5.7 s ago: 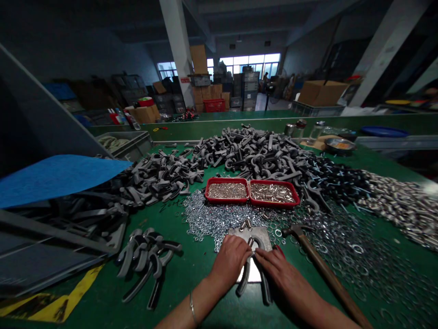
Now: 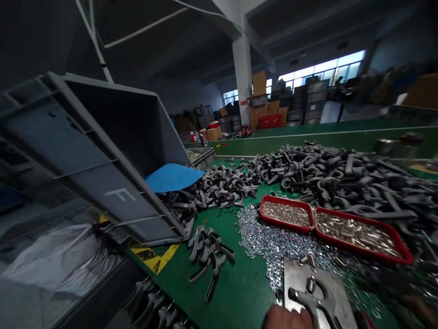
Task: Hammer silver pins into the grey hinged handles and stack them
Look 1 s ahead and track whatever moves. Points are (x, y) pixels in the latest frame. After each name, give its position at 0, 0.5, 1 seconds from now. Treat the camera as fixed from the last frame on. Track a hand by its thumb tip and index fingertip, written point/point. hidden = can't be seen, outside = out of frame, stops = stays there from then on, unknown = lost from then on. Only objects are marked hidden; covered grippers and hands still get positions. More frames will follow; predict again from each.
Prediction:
grey hinged handle: (315, 304) (217, 243) (202, 237)
left hand: outside/(303, 321) (210, 255)/(210, 254) (197, 238)/(199, 244)

